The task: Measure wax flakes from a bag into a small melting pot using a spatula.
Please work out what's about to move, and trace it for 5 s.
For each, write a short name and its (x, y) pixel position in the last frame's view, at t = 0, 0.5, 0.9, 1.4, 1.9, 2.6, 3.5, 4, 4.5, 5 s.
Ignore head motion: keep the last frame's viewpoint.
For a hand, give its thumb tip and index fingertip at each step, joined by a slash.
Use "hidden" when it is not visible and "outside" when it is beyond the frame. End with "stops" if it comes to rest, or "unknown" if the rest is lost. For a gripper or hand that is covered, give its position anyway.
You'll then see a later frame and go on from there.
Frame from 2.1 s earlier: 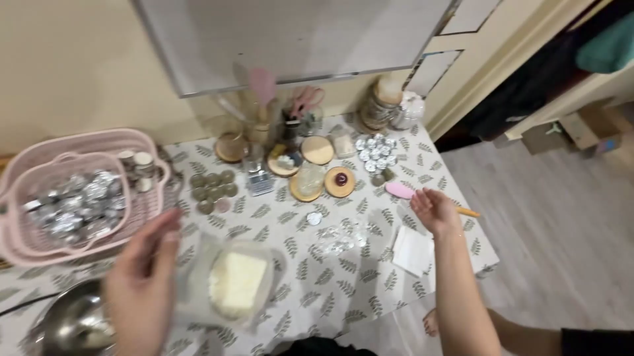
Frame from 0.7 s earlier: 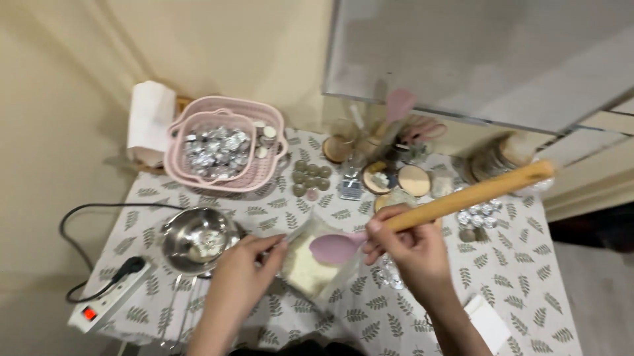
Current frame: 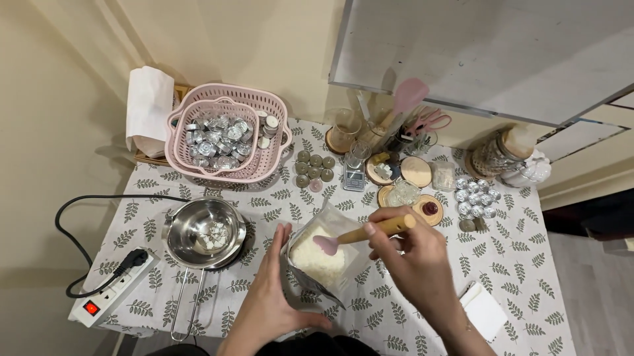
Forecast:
pink spatula with wooden handle: (361, 234) (355, 239) (376, 237) (393, 241) (377, 225) (342, 252) (355, 234) (353, 235) (366, 234) (376, 235)
plastic bag of wax flakes: (321, 257) (321, 254) (328, 249) (343, 246) (333, 243) (324, 242) (329, 241) (328, 241) (334, 243) (339, 246)
left hand: (331, 326)/(277, 222) (331, 297)/(280, 240) (328, 288)/(288, 231) (332, 289)/(303, 226) (337, 286)/(305, 223) (331, 287)/(306, 228) (331, 282)/(295, 224) (327, 283)/(292, 225) (326, 286)/(295, 229) (328, 286)/(301, 227)
right hand: (367, 231)/(369, 226) (369, 230)/(369, 228) (412, 224)/(406, 225) (433, 228)/(422, 231) (417, 205)/(410, 208) (326, 250)/(334, 251) (349, 217)/(358, 230) (346, 218)/(356, 232) (369, 211)/(369, 230) (380, 215)/(378, 230)

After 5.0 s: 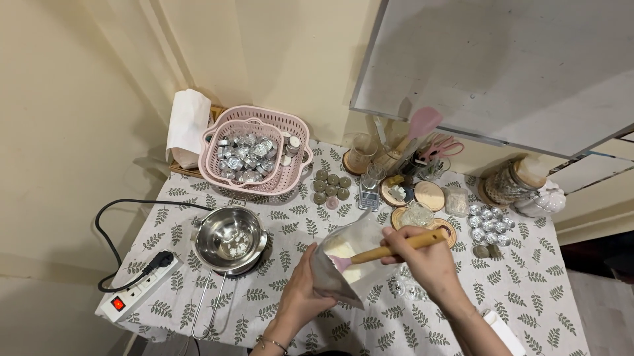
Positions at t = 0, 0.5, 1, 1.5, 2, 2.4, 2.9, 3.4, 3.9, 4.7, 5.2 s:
pink spatula with wooden handle: (384, 251) (436, 259) (453, 254) (451, 253) (447, 244) (444, 244) (407, 202) (303, 177) (250, 210) (451, 218) (356, 253)
plastic bag of wax flakes: (349, 261) (374, 264) (369, 266) (364, 264) (350, 259) (347, 263) (339, 265) stops
left hand: (336, 302)/(311, 242) (345, 300)/(329, 237) (342, 299)/(324, 238) (341, 301)/(321, 238) (337, 299)/(315, 239) (341, 308)/(302, 238) (234, 302)/(184, 288) (230, 290)/(221, 296) (232, 288)/(225, 297) (332, 336)/(292, 255) (333, 308)/(301, 246)
right hand: (388, 231)/(386, 246) (461, 237)/(448, 248) (488, 234)/(475, 243) (495, 230)/(483, 240) (496, 218)/(483, 230) (492, 218)/(482, 229) (452, 170)/(446, 184) (322, 141)/(320, 153) (251, 209)/(257, 210) (512, 176)/(496, 201) (344, 251)/(351, 253)

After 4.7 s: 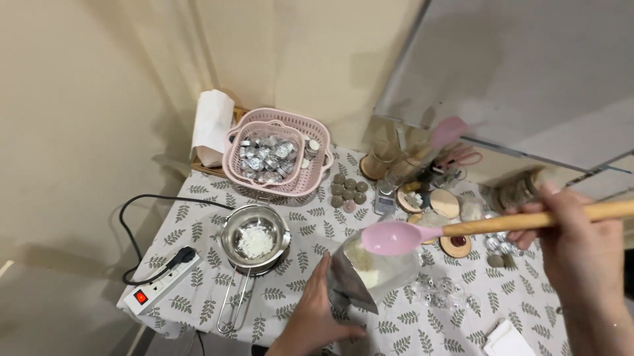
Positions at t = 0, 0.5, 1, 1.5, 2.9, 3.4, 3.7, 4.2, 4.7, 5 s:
pink spatula with wooden handle: (490, 225) (392, 256) (407, 250) (411, 259) (458, 246) (461, 243) (461, 241) (454, 201) (340, 172) (301, 183)
left hand: (365, 338)/(323, 256) (364, 311)/(331, 247) (368, 307)/(338, 246) (368, 314)/(338, 250) (368, 318)/(337, 244) (365, 345)/(319, 251) (312, 284)/(309, 239) (287, 266)/(295, 223) (200, 279)/(183, 247) (199, 279)/(180, 255)
right hand: (555, 187)/(537, 211) (381, 254)/(386, 257) (413, 229)/(409, 244) (421, 234)/(414, 246) (502, 222)/(492, 230) (504, 216)/(495, 227) (504, 216)/(497, 225) (495, 172)/(489, 183) (360, 136)/(357, 148) (300, 158)/(306, 170)

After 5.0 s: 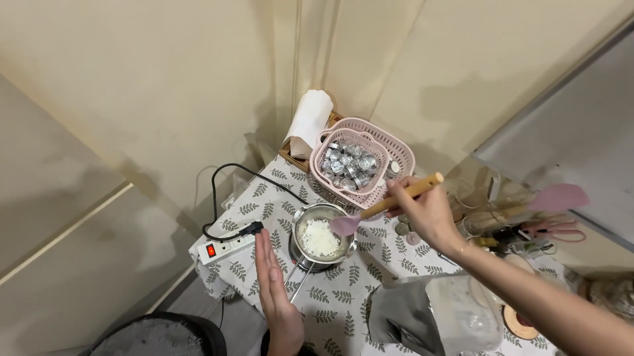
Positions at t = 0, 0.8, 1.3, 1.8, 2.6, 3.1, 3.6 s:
pink spatula with wooden handle: (383, 207) (586, 301) (456, 321) (471, 321) (505, 321) (527, 320) (527, 323)
plastic bag of wax flakes: (434, 316) (434, 316) (424, 326) (438, 329) (446, 327) (441, 333) (441, 333)
left hand: (270, 265)/(257, 234) (318, 274)/(322, 256) outside/(377, 285) outside/(393, 284) outside/(379, 272) (368, 277)/(370, 262) (325, 265)/(337, 237)
right hand: (392, 183)/(392, 195) outside (446, 320)/(451, 325) (483, 302)/(471, 317) (547, 293)/(526, 308) (591, 300)/(573, 313) (592, 303)/(577, 316)

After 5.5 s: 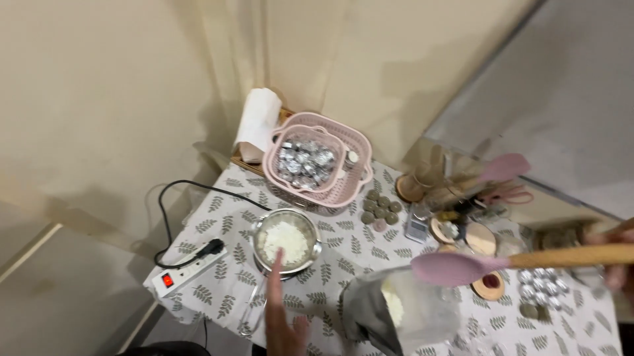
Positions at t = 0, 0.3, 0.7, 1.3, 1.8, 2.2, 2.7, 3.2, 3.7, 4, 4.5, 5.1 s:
pink spatula with wooden handle: hidden (418, 291) (408, 297) (408, 301) (450, 281) (465, 276) (469, 275) (480, 255) (421, 198) (353, 196) (388, 193) (423, 288)
plastic bag of wax flakes: (400, 311) (387, 308) (393, 309) (393, 316) (397, 309) (396, 312) (399, 312) (389, 312) stops
left hand: (290, 300)/(264, 257) outside/(343, 284) (372, 353)/(354, 277) (373, 355)/(350, 272) (369, 352)/(348, 267) outside/(355, 270) (371, 354)/(365, 265) outside/(331, 275) (325, 312)/(305, 286) (316, 321)/(299, 297) (310, 312)/(300, 286) outside/(340, 273)

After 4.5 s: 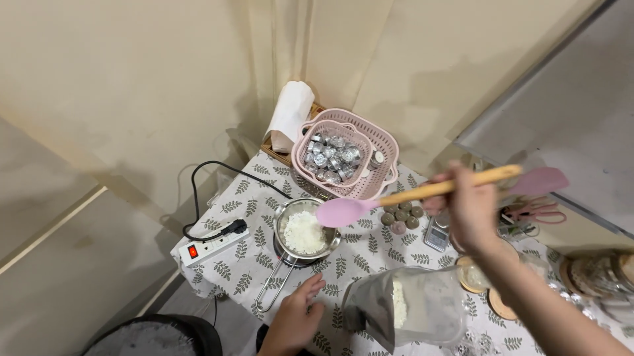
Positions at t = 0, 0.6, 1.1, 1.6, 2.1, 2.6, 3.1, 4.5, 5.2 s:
pink spatula with wooden handle: (417, 194) (443, 291) (414, 298) (424, 302) (474, 294) (485, 290) (493, 294) (400, 199) (394, 197)
left hand: (323, 301)/(316, 275) (378, 355)/(358, 267) (370, 346)/(361, 269) (368, 345)/(364, 268) (370, 348)/(361, 265) outside/(353, 256) outside/(357, 262) (246, 282)/(250, 253) (269, 270)/(269, 245)
right hand: (457, 166)/(443, 178) (444, 283)/(442, 289) (406, 286)/(400, 292) (420, 283)/(417, 297) (512, 268)/(493, 282) (543, 267)/(527, 279) (553, 272)/(540, 285) (440, 174)/(430, 182) (421, 173)/(409, 184)

